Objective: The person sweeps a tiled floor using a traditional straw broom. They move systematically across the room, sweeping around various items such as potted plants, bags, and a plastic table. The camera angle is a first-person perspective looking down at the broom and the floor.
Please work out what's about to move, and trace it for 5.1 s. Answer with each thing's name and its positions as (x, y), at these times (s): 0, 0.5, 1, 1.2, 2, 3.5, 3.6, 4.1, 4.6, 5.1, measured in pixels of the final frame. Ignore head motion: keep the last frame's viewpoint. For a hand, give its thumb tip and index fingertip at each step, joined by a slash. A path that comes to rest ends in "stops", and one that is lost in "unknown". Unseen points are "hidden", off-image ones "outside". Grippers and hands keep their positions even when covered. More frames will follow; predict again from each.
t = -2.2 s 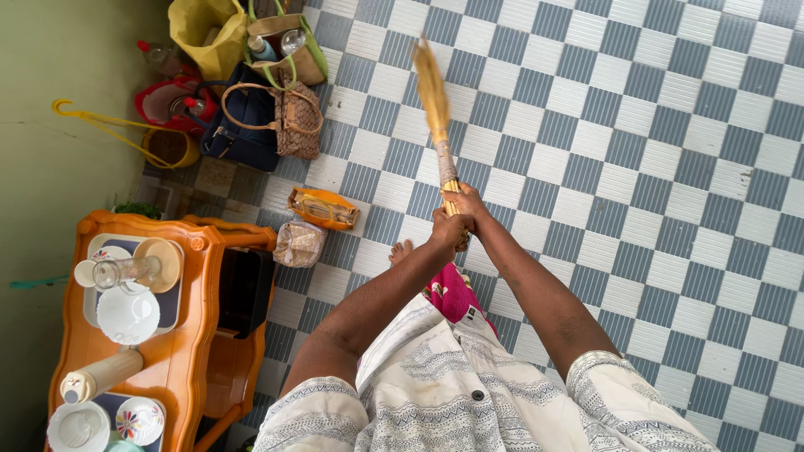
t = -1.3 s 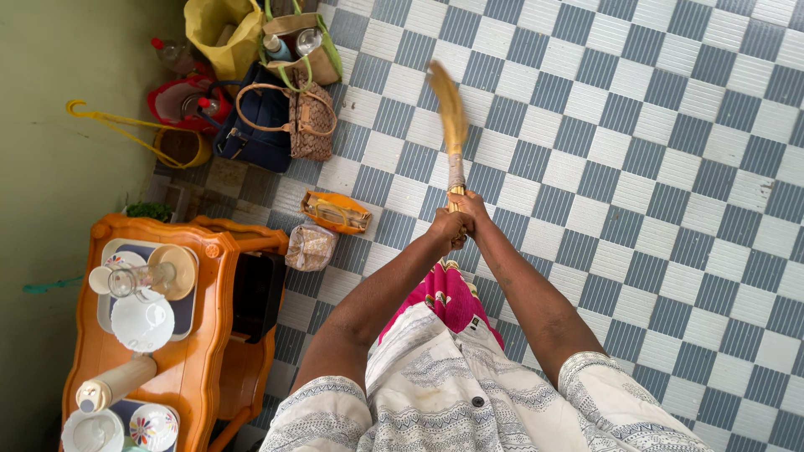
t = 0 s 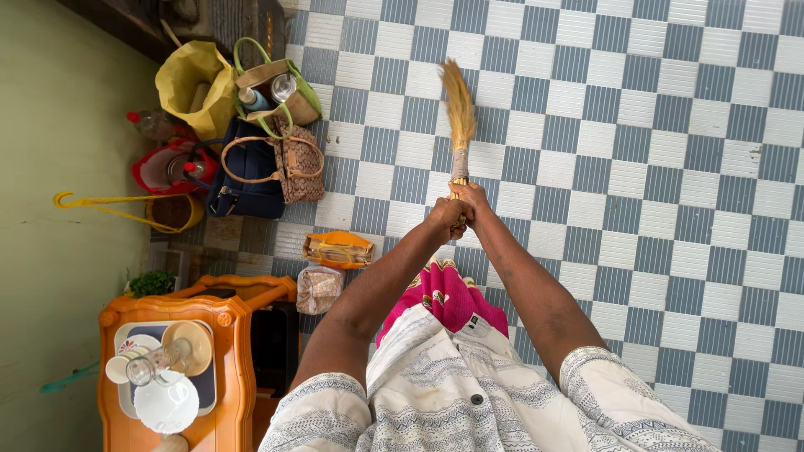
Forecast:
straw broom: (460, 147) (425, 124) (436, 100) (455, 84) (426, 38) outside outside outside outside outside
left hand: (470, 215)/(466, 213) (454, 196)/(437, 188) (451, 166)/(445, 163) (462, 152)/(457, 149) (458, 97)/(449, 99) (469, 48)/(460, 48) (471, 44)/(460, 40) (445, 23)/(436, 21) (431, 7)/(424, 10) (443, 2)/(442, 5)
right hand: (451, 184)/(454, 187) (425, 167)/(427, 166) (427, 142)/(430, 145) (443, 126)/(445, 130) (424, 85)/(426, 90) (443, 33)/(445, 38) (449, 27)/(453, 31) (420, 17)/(432, 15) (408, 4)/(415, 11) outside/(446, 1)

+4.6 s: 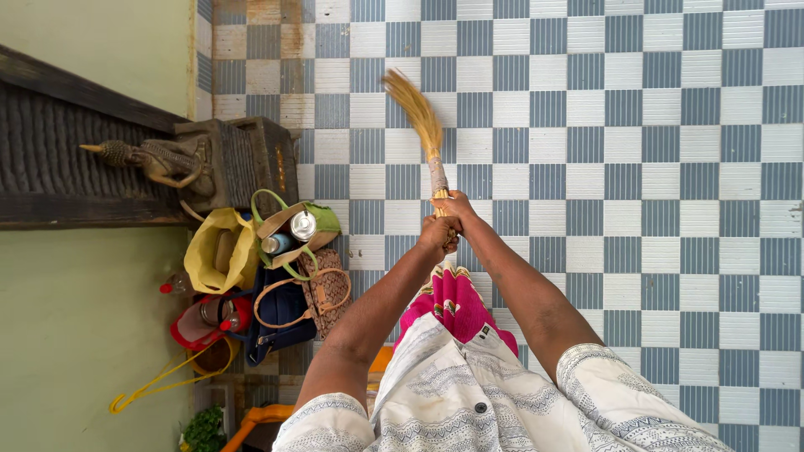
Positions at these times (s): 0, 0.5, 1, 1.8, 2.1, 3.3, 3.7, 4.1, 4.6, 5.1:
straw broom: (433, 154) (480, 141) (422, 127) (484, 104) (451, 88) (481, 27) (483, 36) (545, 23) (497, 6) (517, 15)
left hand: (460, 225)/(452, 222) (471, 220)/(468, 210) (451, 199)/(432, 191) (480, 178)/(476, 174) (473, 167)/(464, 161) (511, 106)/(489, 99) (511, 97)/(500, 97) (543, 91)/(536, 88) (526, 78)/(506, 73) (535, 75)/(529, 74)
right hand: (430, 198)/(437, 194) (456, 184)/(467, 182) (422, 172)/(428, 169) (462, 148)/(468, 148) (444, 141)/(450, 138) (475, 86)/(478, 85) (477, 84)/(479, 86) (517, 71)/(521, 77) (489, 60)/(494, 63) (504, 61)/(507, 68)

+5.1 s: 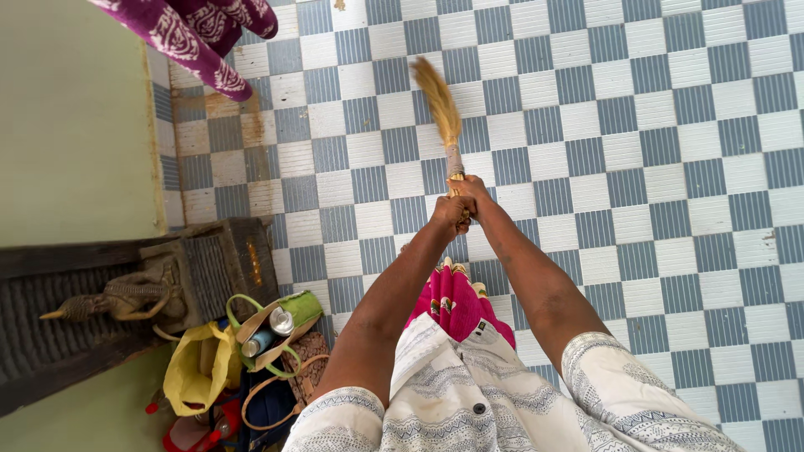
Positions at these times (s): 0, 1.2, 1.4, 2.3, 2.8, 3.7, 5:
straw broom: (451, 144) (400, 107) (425, 98) (392, 63) (374, 80) (442, 53) outside
left hand: (474, 208)/(468, 207) (425, 169)/(417, 169) (435, 165)/(430, 159) (408, 152)/(392, 136) (398, 137)/(389, 125) (436, 127)/(434, 106) (449, 74)/(440, 56)
right hand: (447, 180)/(453, 182) (400, 149)/(405, 149) (418, 142)/(423, 142) (388, 131)/(392, 130) (369, 123)/(374, 130) (422, 100)/(421, 112) (436, 56)/(439, 62)

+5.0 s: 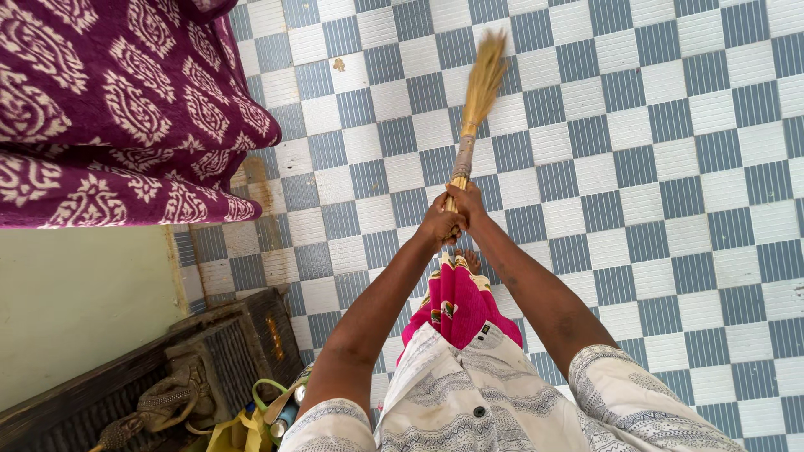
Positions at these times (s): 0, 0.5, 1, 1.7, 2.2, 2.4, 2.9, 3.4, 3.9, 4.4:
straw broom: (467, 136) (398, 142) (460, 118) (431, 89) (458, 91) (479, 84) (421, 46) (431, 52) (481, 46) (439, 59)
left hand: (464, 225)/(452, 194) (442, 213)/(413, 192) (473, 192)/(455, 169) (460, 177)/(445, 151) (466, 167)/(459, 146) (471, 162)/(468, 141) (429, 144)/(412, 116) (435, 121)/(427, 104) (454, 126)/(455, 100) (441, 146)/(426, 122)
right hand: (447, 184)/(450, 186) (406, 187)/(410, 187) (450, 160)/(450, 165) (427, 147)/(431, 146) (443, 134)/(443, 140) (457, 128)/(458, 133) (410, 112)/(415, 110) (419, 93)/(423, 100) (453, 93)/(456, 98) (425, 113)/(430, 115)

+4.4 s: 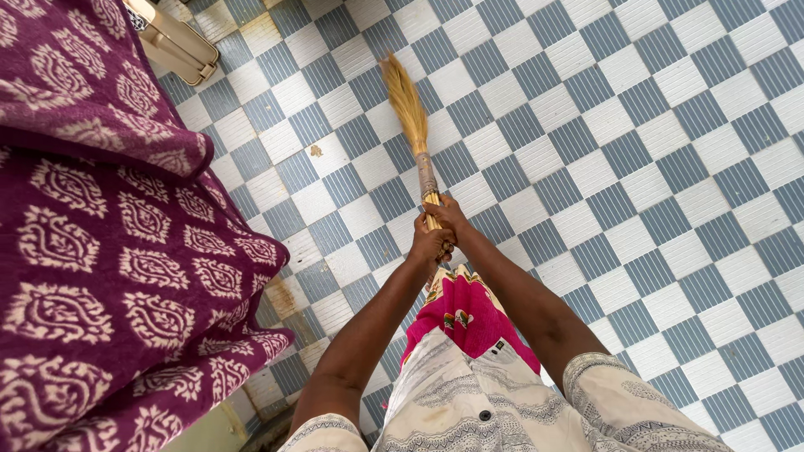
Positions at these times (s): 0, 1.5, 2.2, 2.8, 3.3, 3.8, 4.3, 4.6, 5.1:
straw broom: (421, 153) (523, 226) (604, 221) (545, 225) (605, 216) (545, 175) (511, 170) (529, 154) (485, 131)
left hand: (452, 238)/(428, 213) (555, 309)/(526, 280) (603, 316)/(583, 277) (579, 306)/(543, 276) (601, 300)/(580, 265) (559, 279)/(533, 241) (522, 250)/(500, 222) (527, 236)/(512, 208) (494, 227)/(474, 196)
right hand: (423, 202)/(427, 200) (515, 263)/(512, 260) (575, 257)/(573, 257) (539, 261)/(533, 261) (580, 250)/(576, 250) (527, 229)/(527, 223) (499, 210)/(499, 208) (512, 195)/(512, 196) (474, 185)/(476, 183)

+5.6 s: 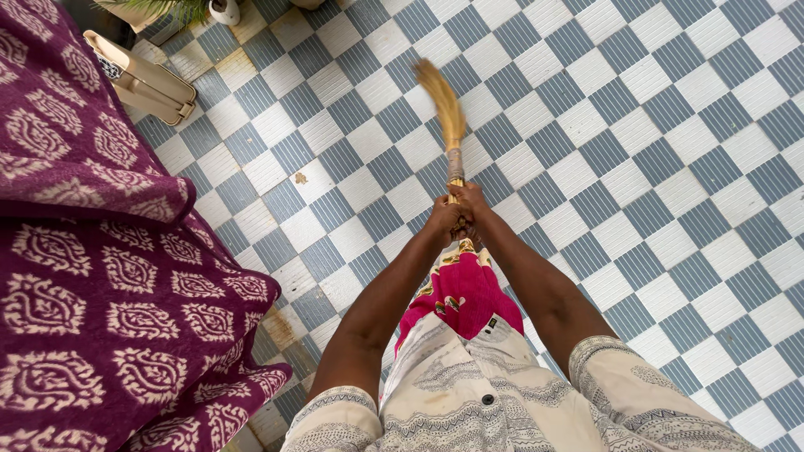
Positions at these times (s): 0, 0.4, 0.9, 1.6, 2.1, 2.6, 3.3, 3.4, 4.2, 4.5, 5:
straw broom: (454, 148) (485, 116) (428, 88) (507, 46) (433, 17) (444, 14) outside outside outside outside outside
left hand: (470, 216)/(453, 197) (479, 198)/(467, 176) (463, 152)/(438, 139) (500, 115)/(484, 102) (461, 88)/(437, 77) (443, 75)/(432, 65) (428, 56)/(419, 40) (426, 51)/(414, 37) (474, 8)/(469, 1) outside outside
right hand: (445, 182)/(447, 186) (464, 159)/(468, 161) (432, 130)/(431, 134) (486, 85)/(487, 89) (432, 68)/(432, 72) (429, 51)/(430, 57) (422, 33)/(425, 36) (414, 27)/(417, 31) outside/(481, 1) outside outside

